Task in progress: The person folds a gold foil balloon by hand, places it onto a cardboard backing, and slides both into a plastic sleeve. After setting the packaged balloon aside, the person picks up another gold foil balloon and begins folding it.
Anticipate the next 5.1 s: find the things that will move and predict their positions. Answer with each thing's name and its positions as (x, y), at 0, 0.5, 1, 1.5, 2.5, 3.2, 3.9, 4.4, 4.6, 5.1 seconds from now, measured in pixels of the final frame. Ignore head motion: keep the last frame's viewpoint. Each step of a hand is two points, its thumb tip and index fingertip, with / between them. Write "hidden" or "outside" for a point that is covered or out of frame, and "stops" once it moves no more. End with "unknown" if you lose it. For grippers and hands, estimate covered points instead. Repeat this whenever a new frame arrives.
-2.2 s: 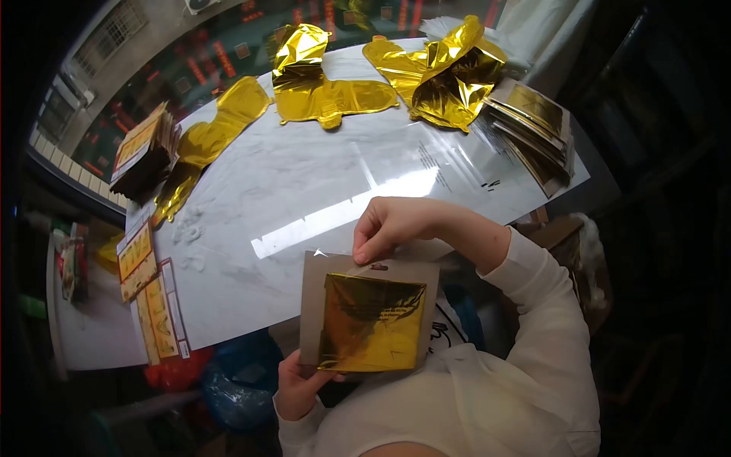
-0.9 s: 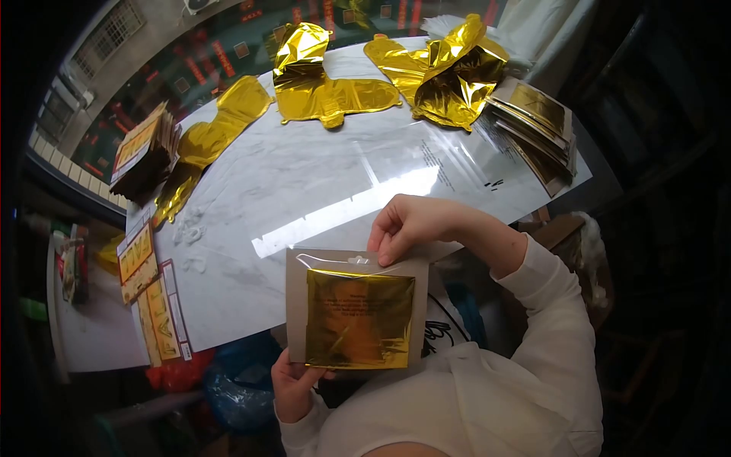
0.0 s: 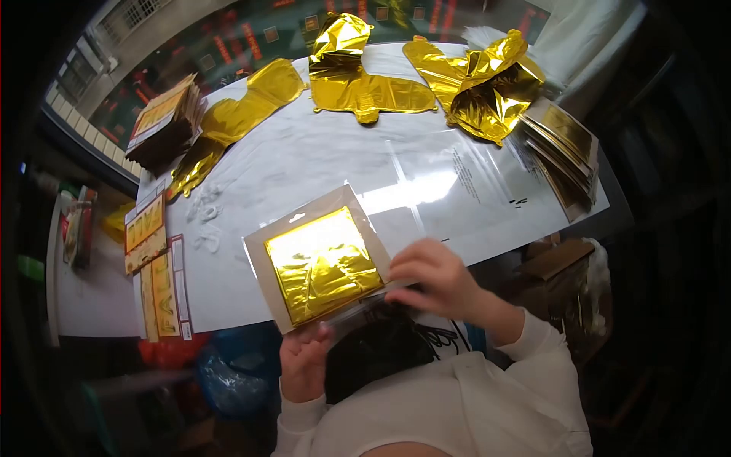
gold balloon package with cardboard backing and clear sleeve: (320, 260) (321, 264) (325, 263) (329, 256) (329, 236) (346, 207) (349, 195) (327, 193) (329, 197) (325, 199)
left hand: (313, 339)/(305, 313) (369, 307)/(383, 309) (376, 310)/(390, 315) (375, 312)/(388, 317) (309, 250)/(289, 216) (318, 226)/(291, 181) (354, 218)/(344, 168) (350, 211)/(334, 164) (354, 214)/(343, 174) (357, 252)/(355, 188)
right hand: (394, 294)/(394, 276) (382, 296)/(390, 286) (382, 297)/(393, 287) (375, 294)/(376, 282) (316, 253)/(318, 202) (383, 218)/(363, 179) (384, 203)/(362, 168) (379, 149)/(368, 137) (283, 150)/(272, 142) (276, 145)/(275, 140)

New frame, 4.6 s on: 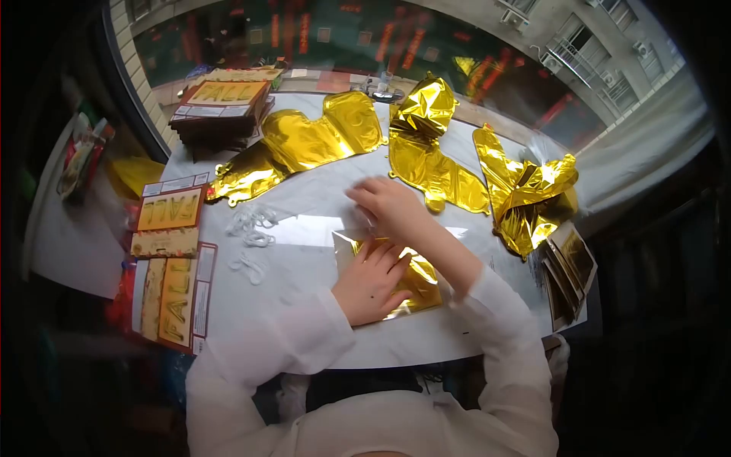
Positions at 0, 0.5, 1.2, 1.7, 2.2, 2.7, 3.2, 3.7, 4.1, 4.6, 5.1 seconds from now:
gold balloon package with cardboard backing and clear sleeve: (388, 272) (386, 274) (393, 268) (396, 267) (395, 267) (398, 266) (401, 266) (400, 266) (403, 264) (405, 282) (394, 321)
left hand: (407, 295)/(407, 256) (403, 329)/(415, 273) (399, 309)/(413, 274) (396, 314)/(413, 274) (393, 318)/(414, 275) unknown
right hand: (359, 209)/(351, 197) (346, 194)/(345, 189) (455, 327)/(456, 326) (454, 314)/(463, 318) (448, 308)/(454, 303) (462, 324)/(462, 319) (453, 315)/(457, 310) (427, 406)/(423, 401) (513, 373)/(516, 376) (424, 374)/(429, 324) (415, 368)/(421, 357)

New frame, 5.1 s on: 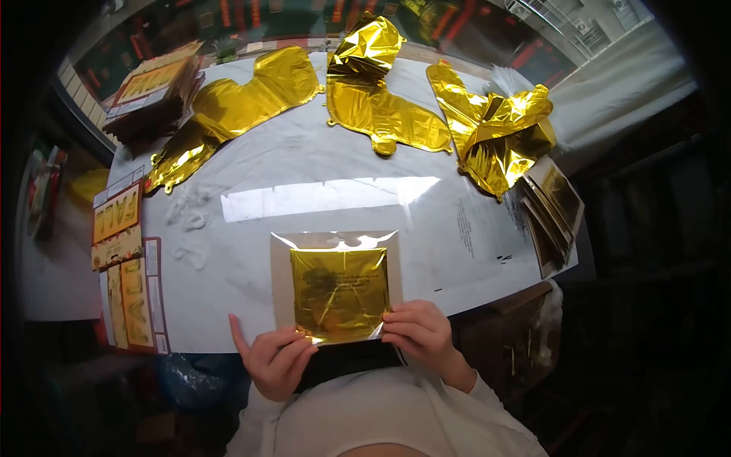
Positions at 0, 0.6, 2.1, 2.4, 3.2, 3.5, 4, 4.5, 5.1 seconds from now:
gold balloon package with cardboard backing and clear sleeve: (338, 289) (331, 288) (567, 196) stops
gold foil letter A balloon: (498, 128) (498, 128) (502, 128) (507, 123) (503, 138) (503, 135) (651, 178) (491, 227) (381, 234)
left hand: (308, 346)/(304, 344) (300, 338)/(279, 319) (320, 316)/(307, 269) (368, 333)/(367, 273) (477, 209)/(482, 168) (482, 201)/(481, 173) (477, 200)/(479, 172) (484, 200)/(489, 175) (335, 184)/(332, 179)
right hand: (383, 337)/(385, 325) (390, 320)/(393, 314) (491, 150)/(497, 159) (524, 107)/(520, 118) (481, 114)/(485, 126) (492, 121)/(484, 115) (681, 195)/(681, 196) (520, 331)/(498, 349) (437, 287)/(421, 265)

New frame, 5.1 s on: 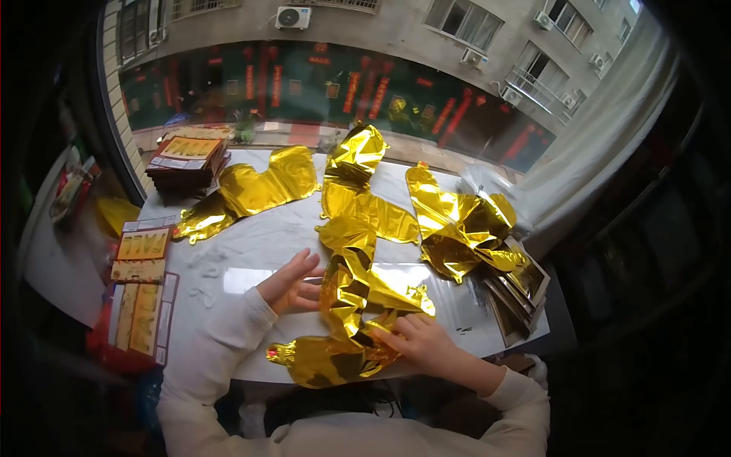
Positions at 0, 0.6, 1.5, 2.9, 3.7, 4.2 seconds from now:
gold foil letter A balloon: (354, 306) (351, 309) hidden (350, 301) (353, 307) (346, 256)
gold foil letter L balloon: (352, 200) (352, 200) (351, 198) (351, 197) (567, 129) (385, 295)
left hand: (317, 260)/(319, 259) (338, 314)/(341, 265) unknown
right hand: (395, 347)/(379, 326) (373, 256)/(371, 247) (372, 225)/(371, 224) (377, 220)/(373, 224) (618, 144)/(611, 133) (390, 238)/(382, 231)

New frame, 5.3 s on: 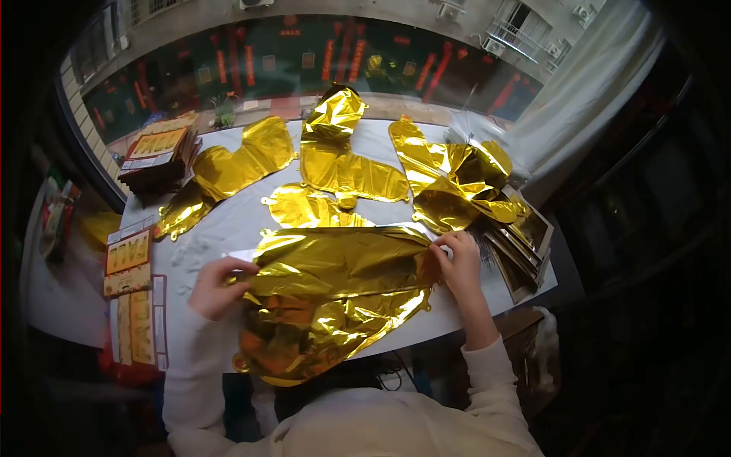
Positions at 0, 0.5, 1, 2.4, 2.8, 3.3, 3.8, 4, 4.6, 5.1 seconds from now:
gold foil letter L balloon: (326, 272) (313, 293) (326, 287) (326, 286) (326, 285) (227, 314) stops
left hand: (242, 288)/(252, 271) (222, 306)/(228, 284) (227, 300)/(229, 280) (222, 289)/(225, 274) (221, 289)/(224, 272) (195, 266)/(194, 250) (138, 235)/(127, 221) (136, 240)/(123, 230) (154, 234)/(137, 222) (184, 228)/(169, 203)
right hand: (435, 247)/(439, 242) (418, 281)/(408, 268) (429, 269)/(426, 258) (434, 271)/(430, 261) (433, 270)/(429, 261) (435, 263)/(432, 251) (180, 225)/(182, 224) (162, 238)/(162, 236) (163, 223)/(165, 219) (195, 174)/(199, 171)

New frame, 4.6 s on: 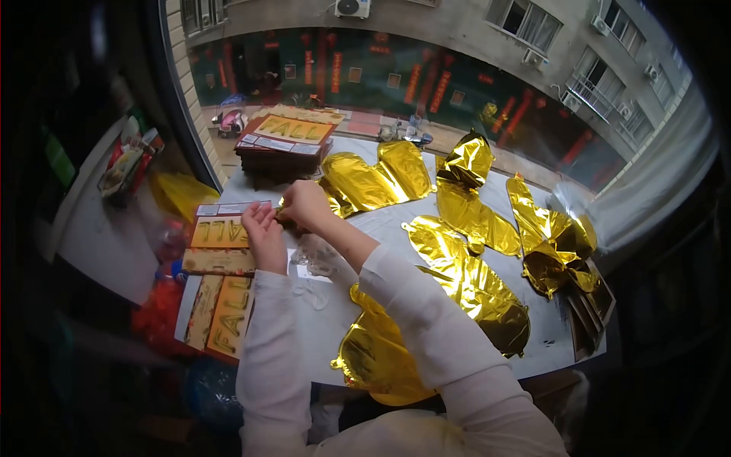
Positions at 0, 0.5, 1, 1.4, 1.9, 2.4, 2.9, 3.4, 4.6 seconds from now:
gold foil letter F balloon: (352, 184) (357, 183) (475, 137) (588, 172) (565, 247) (500, 263) (555, 269) (526, 241) (586, 269)
gold foil letter F balloon: hidden hidden hidden hidden hidden hidden hidden (513, 332) (393, 180)
left hand: (273, 222)/(252, 203) (308, 226)/(293, 195) (309, 224)/(296, 196) (314, 213)/(297, 189) (444, 333)/(469, 252) (416, 309)/(394, 302) (498, 336)/(519, 263) (471, 308)/(473, 298) (336, 136)/(386, 136)
right hand: (284, 214)/(287, 211) (329, 175)/(330, 173) (556, 136)/(555, 134) (642, 140)/(633, 122) (661, 212)/(624, 161) (654, 218)/(650, 203) (662, 237)/(670, 217) (672, 209)/(667, 197) (661, 233)/(654, 214)

